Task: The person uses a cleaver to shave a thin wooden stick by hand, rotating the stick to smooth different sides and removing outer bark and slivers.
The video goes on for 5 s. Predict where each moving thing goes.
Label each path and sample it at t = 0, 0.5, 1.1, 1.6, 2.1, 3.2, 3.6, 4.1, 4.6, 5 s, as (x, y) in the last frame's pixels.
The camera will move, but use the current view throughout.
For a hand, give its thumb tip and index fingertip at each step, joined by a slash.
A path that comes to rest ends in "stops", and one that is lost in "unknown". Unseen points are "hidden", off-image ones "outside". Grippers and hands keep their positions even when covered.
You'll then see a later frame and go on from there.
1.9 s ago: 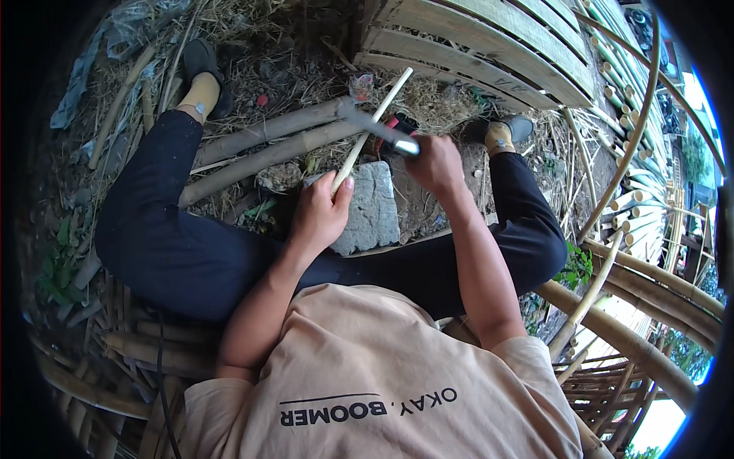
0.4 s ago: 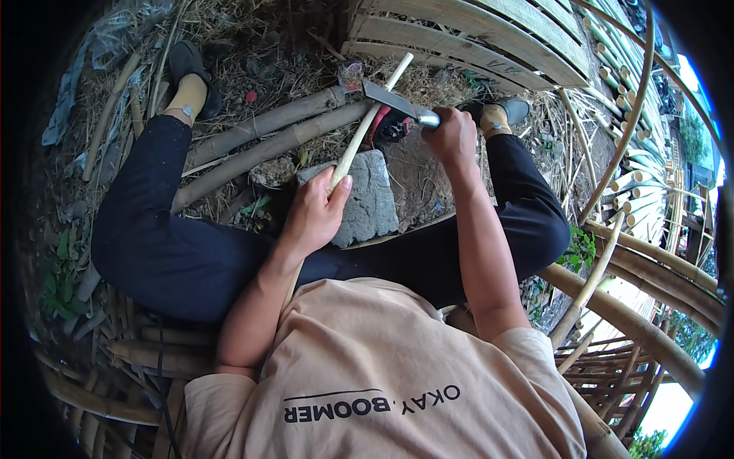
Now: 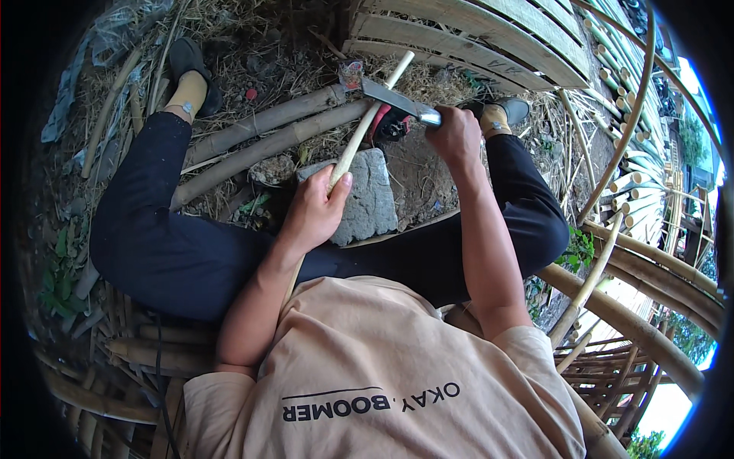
thin pale bamboo stick: (342, 168) (331, 157) (341, 162) (338, 169) (345, 179) (332, 173) (333, 157) (346, 156) (335, 152) (318, 140)
metal-handled cleaver: (416, 110) (400, 110) (394, 123) (411, 103) (429, 103) (446, 95) (476, 84) (462, 86) (475, 100) (526, 95)
left hand: (349, 173)/(340, 191) (343, 170)/(334, 184) (344, 177)/(335, 193) (347, 183)/(340, 198) (350, 193)/(342, 207) (334, 198)/(331, 213) (331, 186)/(331, 204) (301, 203)/(311, 240) (309, 176)/(317, 214) (332, 152)/(325, 163)
right hand: (431, 125)/(430, 119) (424, 127)/(421, 118) (420, 124)/(421, 121) (430, 124)/(430, 120) (439, 118)/(437, 115) (453, 113)/(457, 110) (445, 95)/(445, 109) (440, 99)/(447, 115) (457, 113)/(448, 119) (510, 115)/(519, 104)

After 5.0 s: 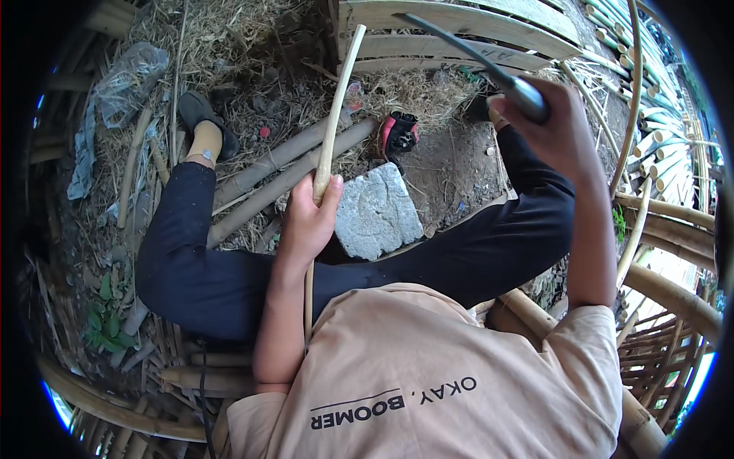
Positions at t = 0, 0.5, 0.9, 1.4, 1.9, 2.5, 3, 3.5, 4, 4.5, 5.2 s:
thin pale bamboo stick: (325, 168) (324, 159) (340, 165) (332, 169) (329, 168) (328, 162) (325, 174) (321, 179) (349, 166) (350, 164) (358, 190)
metal-handled cleaver: (505, 83) (421, 90) (504, 76) (420, 105) (403, 117) (448, 109) (418, 71) (400, 116) (377, 146) (383, 153) (469, 86)
left hand: (339, 177)/(336, 187) (343, 161)/(334, 173) (354, 168)/(350, 179) (350, 168)/(344, 178) (347, 166)/(343, 177) (345, 162)/(340, 177) (342, 185)/(341, 183) (335, 193)/(332, 213) (357, 166)/(351, 172) (360, 167)/(357, 172) (359, 206)/(359, 229)
right hand: (493, 107)/(502, 93) (456, 94)/(445, 71) (471, 70)/(467, 86) (429, 94)/(423, 94) (409, 90)/(410, 97) (426, 115)/(428, 123) (387, 96)/(402, 112) (407, 144)/(419, 127) (407, 159)/(413, 151) (414, 168)/(419, 163) (454, 105)/(474, 123)

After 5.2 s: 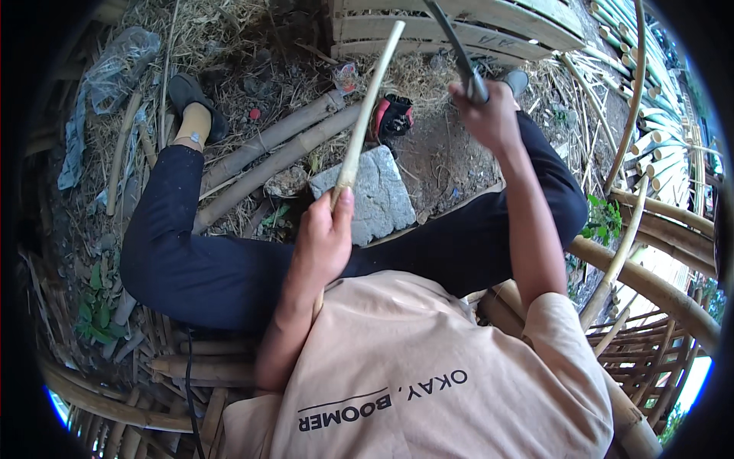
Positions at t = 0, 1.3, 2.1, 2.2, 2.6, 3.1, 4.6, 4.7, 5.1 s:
thin pale bamboo stick: (347, 174) (341, 156) (330, 152) (331, 151) (329, 139) (354, 125) (383, 169) (377, 165) (356, 158)
metal-handled cleaver: (466, 69) (369, 136) (375, 112) (376, 115) (383, 124) (393, 146) (469, 65) (458, 75) (430, 86)
left hand: (348, 191)/(348, 215) (335, 164)/(346, 182) (319, 159)/(340, 174) (320, 157)/(340, 175) (318, 143)/(337, 166) (351, 171)/(354, 192) (369, 186)/(374, 208) (367, 182)/(372, 201) (365, 171)/(363, 175)
right hand: (450, 87)/(470, 107) (389, 150)/(392, 148) (378, 130)/(397, 133) (380, 132)/(399, 134) (395, 138)/(404, 132) (396, 129)/(414, 131) (465, 80)/(475, 84) (455, 86)/(467, 90) (429, 99)/(442, 99)

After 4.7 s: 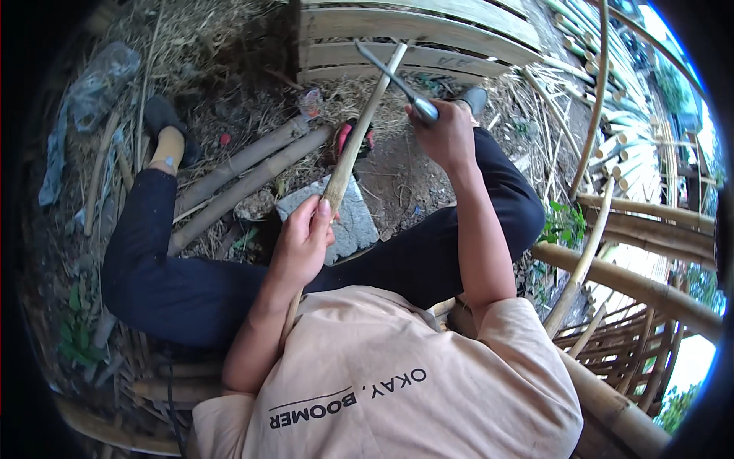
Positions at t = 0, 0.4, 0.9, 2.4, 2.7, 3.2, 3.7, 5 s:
thin pale bamboo stick: (337, 187) (318, 181) (306, 175) (313, 188) (332, 196) (288, 175) (312, 187) (300, 188)
metal-handled cleaver: (413, 98) (386, 110) (334, 154) (340, 154) (406, 114) (372, 100) (378, 120) (339, 162)
left hand: (328, 203)/(334, 221) (326, 193)/(325, 197) (314, 178)/(319, 186) (315, 193)/(313, 206) (331, 201)/(326, 216) (291, 176)/(296, 198) (317, 198)/(311, 213) (302, 194)/(307, 214)
right hand: (410, 108)/(422, 111) (385, 122)/(398, 121) (363, 161)/(363, 151) (360, 159)/(363, 157) (419, 127)/(424, 125) (370, 122)/(384, 123) (393, 130)/(393, 122) (357, 160)/(354, 152)

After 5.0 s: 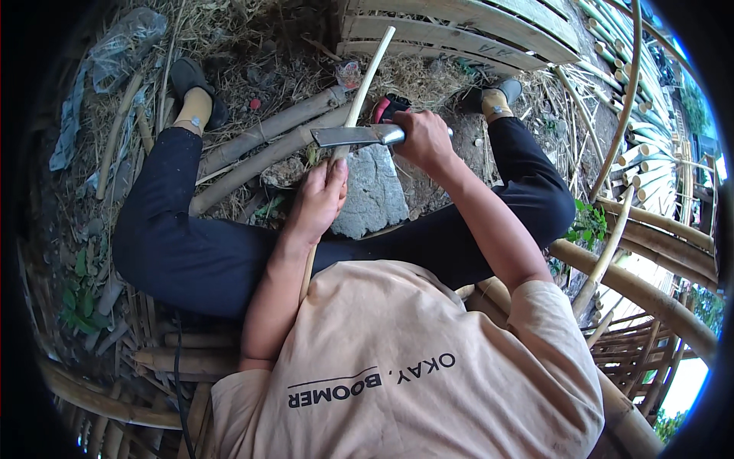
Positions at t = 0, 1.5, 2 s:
metal-handled cleaver: (377, 134) (400, 95) (441, 72)
left hand: (342, 160)/(344, 181) (361, 181)/(348, 197) (346, 165)/(346, 188)
right hand: (396, 134)/(393, 126) (417, 115)/(418, 108) (422, 90)/(436, 102)

